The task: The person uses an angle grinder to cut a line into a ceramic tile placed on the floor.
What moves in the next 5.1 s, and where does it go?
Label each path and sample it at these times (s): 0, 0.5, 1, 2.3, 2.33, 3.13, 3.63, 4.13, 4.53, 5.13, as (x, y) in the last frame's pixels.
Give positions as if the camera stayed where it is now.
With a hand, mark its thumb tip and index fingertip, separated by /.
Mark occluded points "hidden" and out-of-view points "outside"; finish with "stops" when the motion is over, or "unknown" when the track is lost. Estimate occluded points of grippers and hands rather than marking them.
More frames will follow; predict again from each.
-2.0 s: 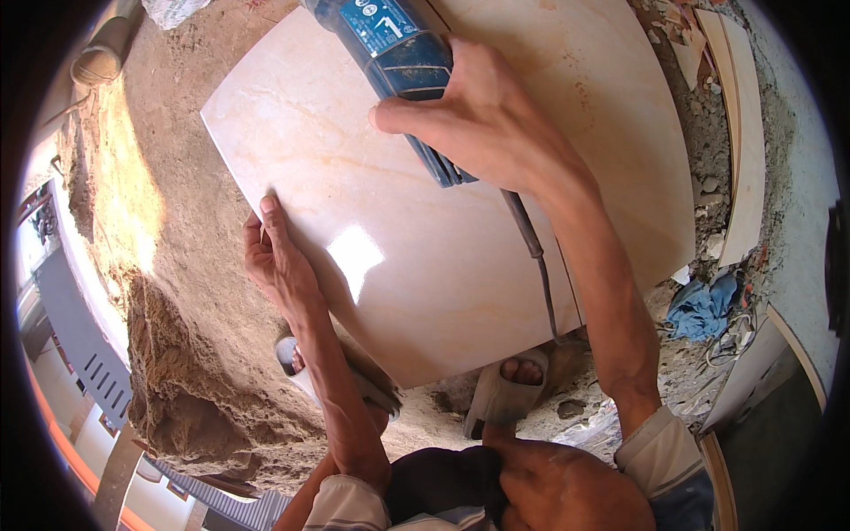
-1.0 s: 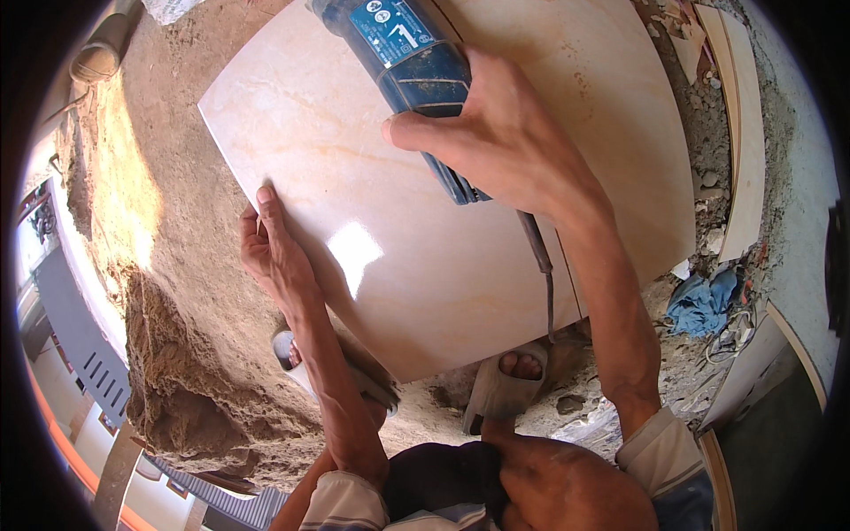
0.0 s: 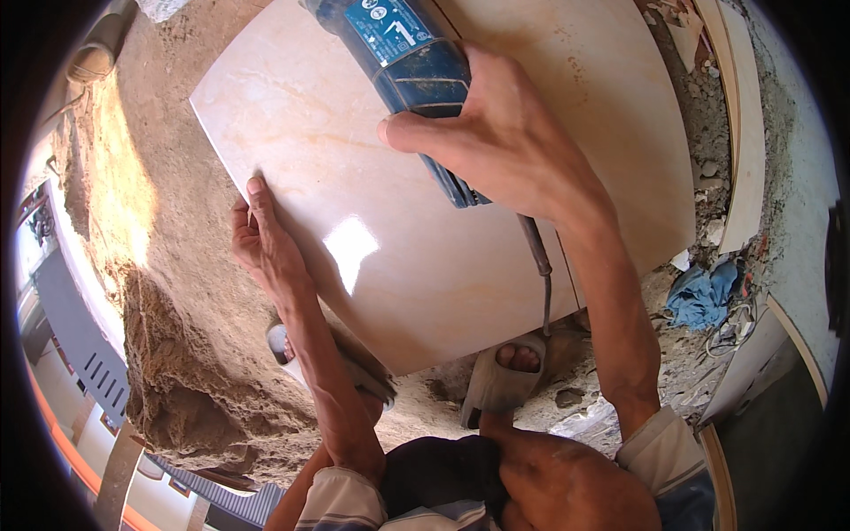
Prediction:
blue angle grinder: (412, 72) (409, 70) (414, 74) (422, 88) (423, 90) (430, 104) (439, 116) (446, 130) (446, 132) (451, 142)
right hand: (398, 140)/(431, 127) (399, 134)/(440, 138) (404, 137)/(448, 144) (410, 156)/(441, 142) (410, 157)/(442, 142) (419, 174)/(448, 148) (434, 180)/(471, 188) (441, 197)/(468, 184) (441, 197)/(475, 201) (449, 212)/(474, 188)

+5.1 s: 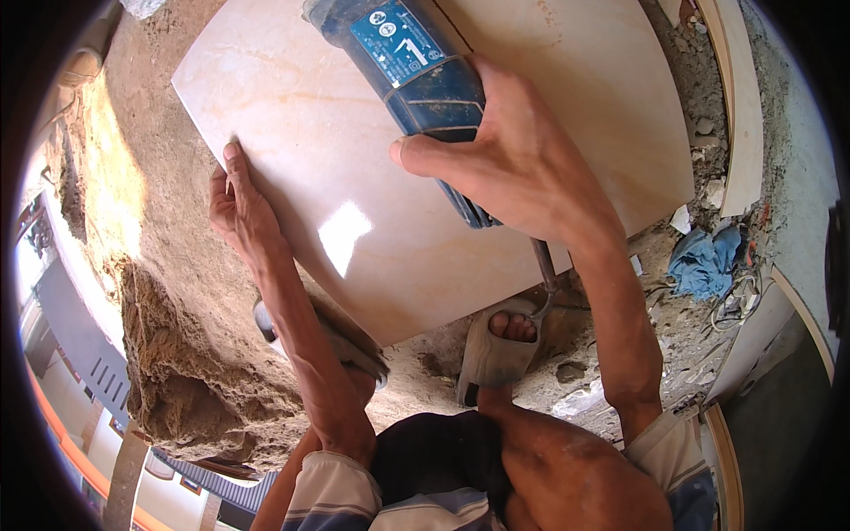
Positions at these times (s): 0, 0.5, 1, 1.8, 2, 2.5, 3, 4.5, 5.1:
blue angle grinder: (418, 86) (421, 92) (427, 100) (438, 116) (441, 121) (444, 125) (447, 129) (468, 159) (472, 165)
right hand: (418, 153)/(448, 135) (408, 164)/(441, 131) (412, 175)/(446, 140) (436, 186)/(463, 151) (428, 193)/(458, 154) (439, 197)/(467, 181) (430, 206)/(462, 167) (453, 233)/(477, 186) (456, 237)/(480, 185)

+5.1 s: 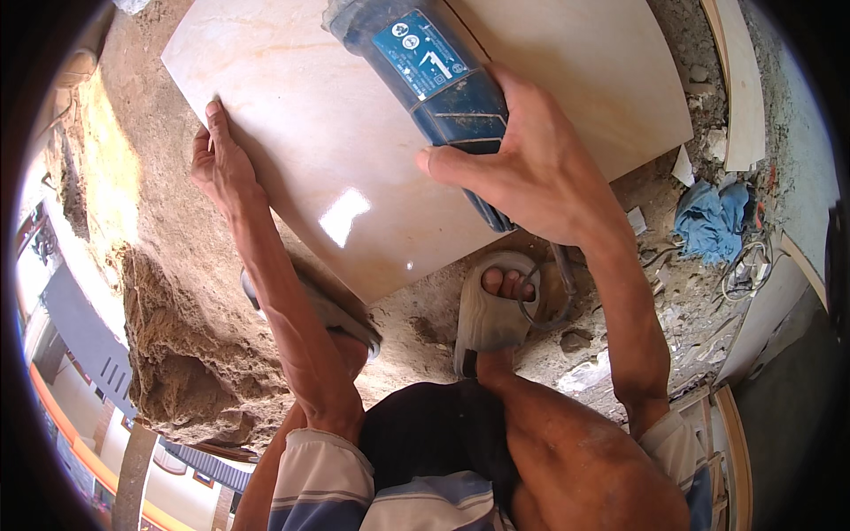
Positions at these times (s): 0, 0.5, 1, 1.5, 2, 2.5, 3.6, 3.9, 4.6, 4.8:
blue angle grinder: (441, 92) (448, 101) (458, 114) (457, 111) (472, 131) (466, 120) (480, 144) (490, 159) stops
right hand: (426, 163)/(454, 117) (436, 174)/(461, 125) (457, 190)/(477, 136) (446, 188)/(471, 136) (457, 215)/(486, 153) (466, 201)/(484, 146) (470, 221)/(495, 157) (474, 242)/(501, 179) (480, 235)/(503, 174) (481, 236)/(504, 177)

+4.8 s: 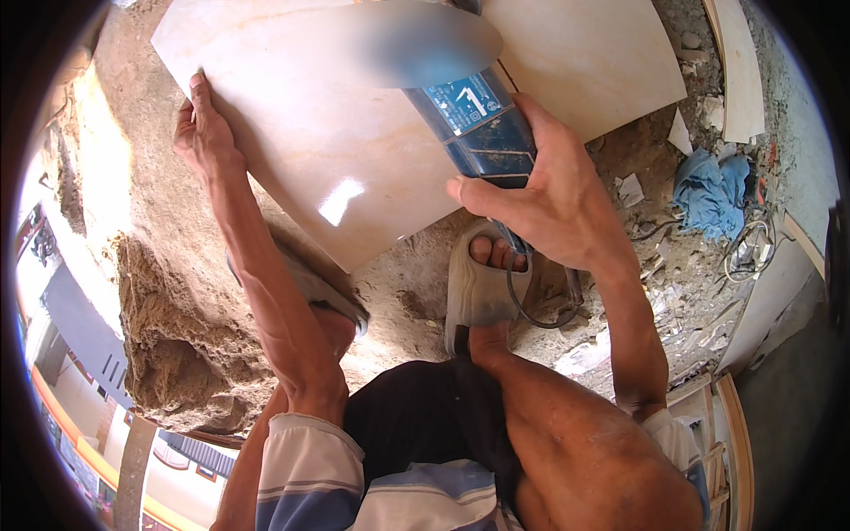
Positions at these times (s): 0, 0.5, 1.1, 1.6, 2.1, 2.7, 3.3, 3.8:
blue angle grinder: (469, 109) (476, 116) (483, 126) (488, 133) (493, 142) (497, 149) (499, 157) (505, 164)
right hand: (459, 186)/(485, 130) (466, 197)/(490, 134) (474, 202)/(494, 136) (469, 213)/(498, 155) (475, 220)/(501, 158) (480, 228)/(508, 166) (492, 239)/(507, 176) (499, 247)/(517, 179)

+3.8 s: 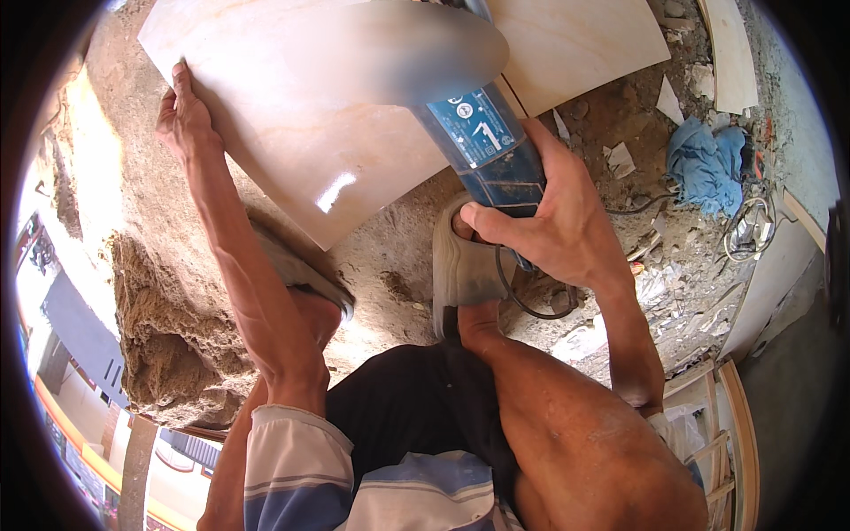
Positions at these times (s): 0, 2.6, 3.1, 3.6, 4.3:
blue angle grinder: (477, 126) (464, 141) (494, 155) (504, 166) (510, 172)
large cream marbled ceramic tile: (332, 70) (310, 66) (329, 79) stops
left hand: (183, 66)/(195, 76) (176, 81)/(178, 103) (181, 61)/(180, 82) (176, 63)/(175, 81) (172, 62)/(174, 79)
right hand: (473, 211)/(492, 144) (470, 235)/(490, 168) (492, 246)/(509, 178) (500, 253)/(514, 186) (502, 255)/(513, 189)

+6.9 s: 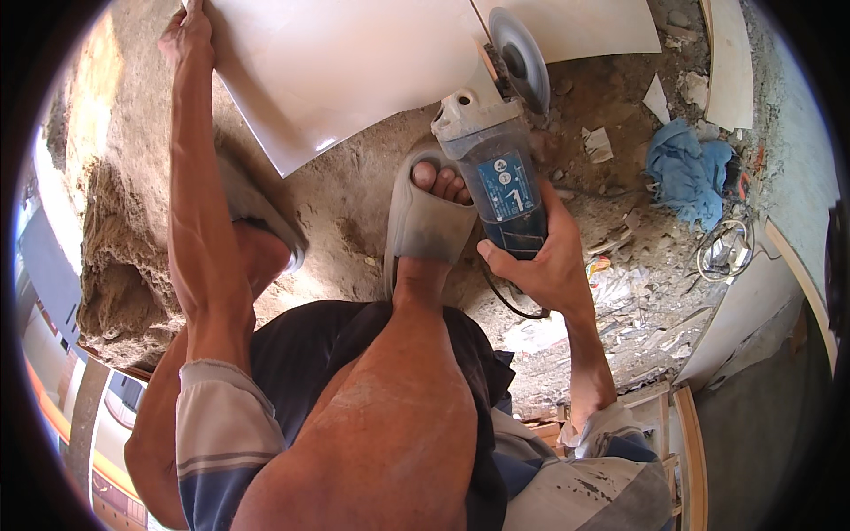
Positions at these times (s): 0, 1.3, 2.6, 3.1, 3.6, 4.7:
blue angle grinder: (498, 166) (464, 97) (460, 89) (468, 107) (475, 120) (486, 157)
left hand: outside/(177, 18) outside/(204, 11) stops
right hand: (484, 249)/(504, 190) (456, 175)/(484, 116) (446, 170)/(477, 114) (452, 185)/(483, 128) (461, 198)/(487, 142) (476, 235)/(500, 182)

